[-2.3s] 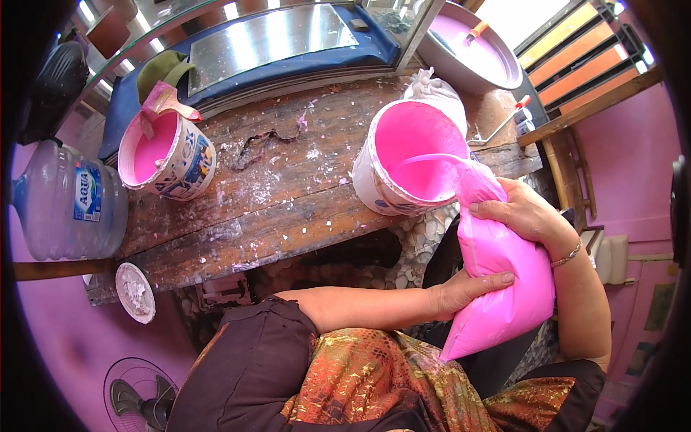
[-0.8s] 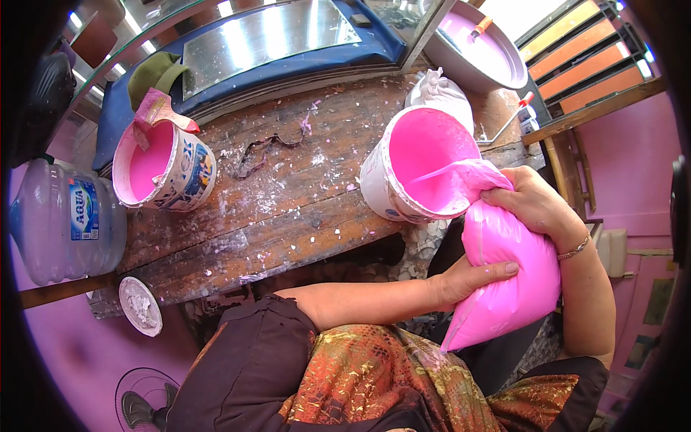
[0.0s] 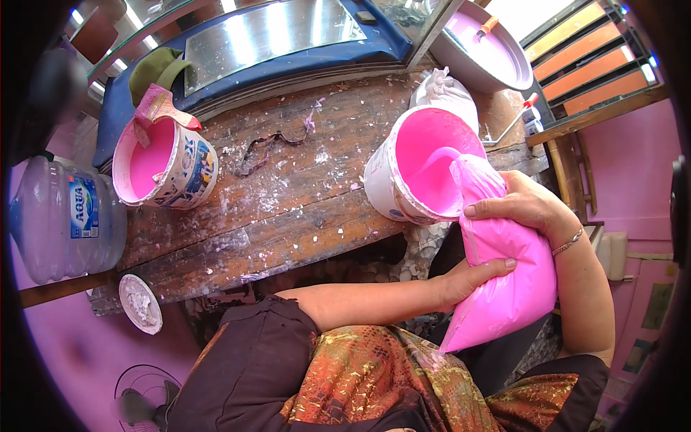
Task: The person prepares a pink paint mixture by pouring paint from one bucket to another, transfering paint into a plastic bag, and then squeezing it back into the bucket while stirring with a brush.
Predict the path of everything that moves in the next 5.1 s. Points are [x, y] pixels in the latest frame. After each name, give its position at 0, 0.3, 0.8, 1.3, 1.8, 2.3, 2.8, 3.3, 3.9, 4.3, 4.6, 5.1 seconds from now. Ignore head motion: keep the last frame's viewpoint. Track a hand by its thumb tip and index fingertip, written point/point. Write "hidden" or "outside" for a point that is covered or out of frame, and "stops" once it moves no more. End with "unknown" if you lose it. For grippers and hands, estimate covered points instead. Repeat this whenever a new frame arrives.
plastic bag of pink paint: [503, 259] [504, 262] [503, 261] [502, 263] [496, 262] [489, 255] [488, 251] [484, 246] [484, 248] [487, 251] [487, 250] [488, 258]
left hand: [513, 263]/[519, 255] [513, 265]/[520, 256] [515, 265]/[520, 252] [515, 268]/[521, 256] [508, 268]/[513, 249] [501, 259]/[506, 244] [500, 256]/[509, 243] [496, 253]/[505, 241] [495, 255]/[505, 245] [499, 255]/[508, 245] [500, 258]/[508, 247] [501, 268]/[506, 245]
right hand: [472, 210]/[474, 203] [474, 212]/[477, 209] [479, 213]/[476, 206] [482, 204]/[474, 202] [469, 195]/[469, 202] [466, 187]/[462, 191] [465, 190]/[468, 194] [460, 176]/[460, 183] [460, 174]/[465, 199] [464, 181]/[467, 198] [466, 170]/[466, 195] [474, 190]/[472, 201]

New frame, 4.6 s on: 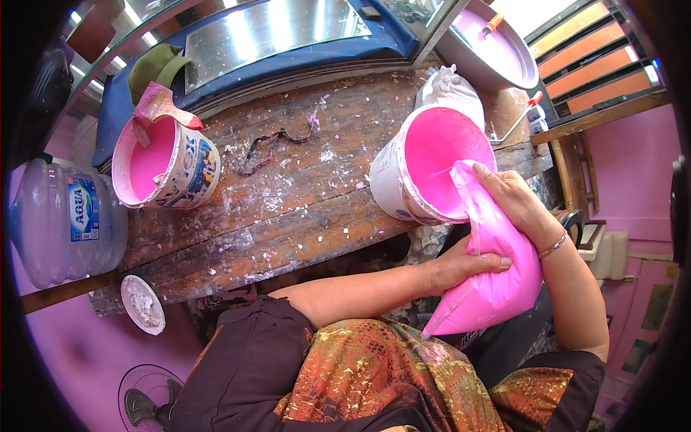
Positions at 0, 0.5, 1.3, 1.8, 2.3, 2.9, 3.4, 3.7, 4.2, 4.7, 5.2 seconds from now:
plastic bag of pink paint: [494, 253] [495, 261] [509, 263] [507, 259] [505, 262] [505, 262] [495, 255] stops
left hand: [508, 261]/[515, 250] [508, 271]/[513, 247] [523, 276]/[506, 225] [526, 256]/[530, 233] unknown
right hand: [476, 171]/[474, 197] [482, 192]/[480, 203] [498, 179]/[491, 185] [472, 192]/[475, 193] [473, 195]/[476, 191] [478, 192]/[483, 195] [480, 184]/[478, 185] [489, 191]/[490, 179] [484, 190]/[483, 184] [477, 189]/[478, 191] [482, 183]/[472, 184]

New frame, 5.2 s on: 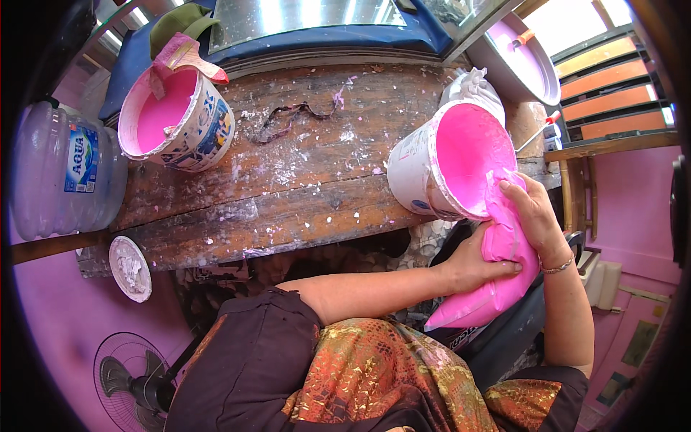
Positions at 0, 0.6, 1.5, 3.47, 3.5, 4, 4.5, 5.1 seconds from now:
plastic bag of pink paint: [502, 262] [499, 264] [495, 261] [281, 214] [282, 214] [288, 208] [298, 193] [292, 192]
left hand: [515, 268]/[503, 225] [512, 270]/[500, 226] [504, 277]/[491, 221] [289, 198]/[285, 186] [289, 199]/[285, 188] [269, 198]/[266, 193] [243, 194]/[245, 188] [222, 213]/[221, 201]
right hand: [503, 184]/[492, 184] [494, 186]/[493, 193] [515, 206]/[519, 202] [311, 206]/[319, 202] [311, 206]/[320, 202] [352, 252]/[360, 222] [505, 175]/[487, 179] [491, 190]/[481, 172]

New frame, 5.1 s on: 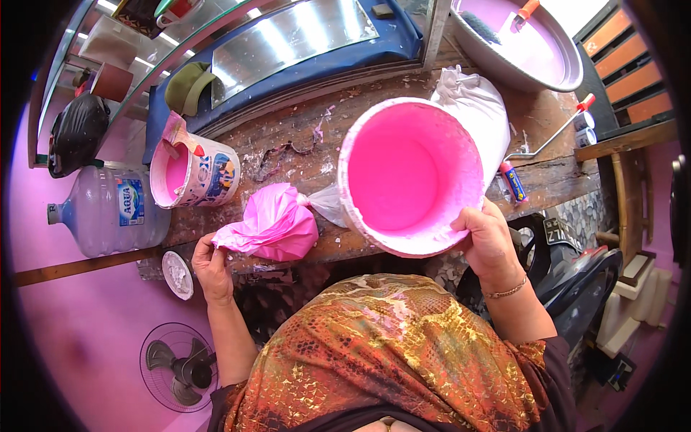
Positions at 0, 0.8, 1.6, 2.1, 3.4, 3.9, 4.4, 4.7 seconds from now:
plastic bag of pink paint: [278, 224] [276, 226] [267, 231] [255, 238] [245, 238] [251, 237] [246, 227] [254, 229]
white bucket with pink interior: [410, 178] [376, 138] [376, 120] stops
left hand: [223, 243]/[220, 234] [226, 249]/[223, 241] [235, 239]/[233, 237] [241, 227]/[241, 227] [242, 247]/[241, 237] [255, 236]/[247, 200] [272, 245]/[253, 217] [243, 239]/[240, 226]
right hand: [457, 219]/[448, 198] [423, 164]/[413, 149] [412, 170]/[421, 151] [276, 247]/[272, 231] [254, 245]/[252, 233] [258, 232]/[254, 227] [262, 250]/[253, 243] [301, 213]/[294, 207]

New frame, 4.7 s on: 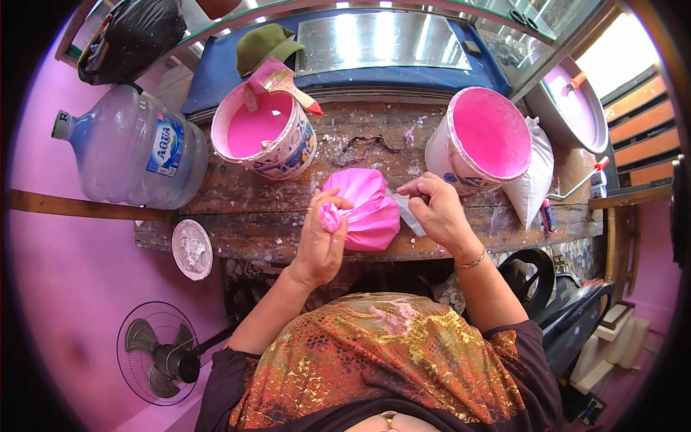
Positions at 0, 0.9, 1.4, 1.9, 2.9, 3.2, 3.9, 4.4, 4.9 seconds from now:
plastic bag of pink paint: [362, 210] [291, 226] [291, 226] [305, 222] [378, 211] [378, 210] [369, 203] [401, 198] [444, 201]
dark paint-stained string: [367, 144] [367, 144] [371, 153] [388, 131] hidden hidden hidden hidden hidden
left hand: [343, 218]/[343, 204] [236, 218]/[247, 226] [247, 216]/[256, 220] [277, 198]/[286, 199] [397, 196]/[396, 191] [401, 198]/[391, 169] [393, 187]/[383, 167] [420, 151]/[414, 157] [470, 144]/[452, 153]
right hand: [410, 205]/[400, 198] [396, 192]/[394, 178] [363, 181]/[362, 164] [391, 137]/[387, 138] [436, 208]/[436, 189] [418, 215]/[419, 192] [394, 212]/[401, 185] [476, 187]/[480, 153] [495, 150]/[491, 116]

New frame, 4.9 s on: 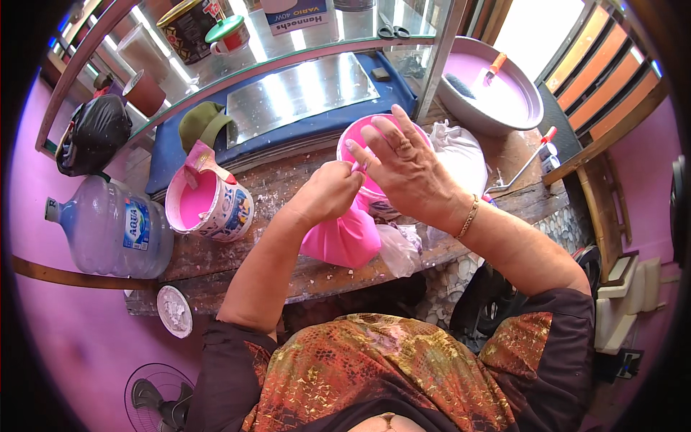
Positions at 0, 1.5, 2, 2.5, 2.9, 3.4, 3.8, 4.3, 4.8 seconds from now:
plastic bag of pink paint: [343, 232] [361, 227] stops
left hand: [360, 174]/[351, 186] [366, 165]/[360, 179] [368, 163]/[361, 179] [376, 174]/[365, 179] [366, 169]/[361, 182] [371, 173]/[362, 182] [372, 176]/[364, 183] [360, 174]/[363, 187] [363, 179]/[361, 186]
right hand: [374, 173]/[359, 144] [382, 167]/[377, 160] [380, 170]/[374, 164] [382, 175]/[378, 169] [382, 173]/[374, 161] [375, 173]/[373, 170] [383, 179]/[380, 173] [377, 177]/[373, 171] [378, 172]/[383, 172]

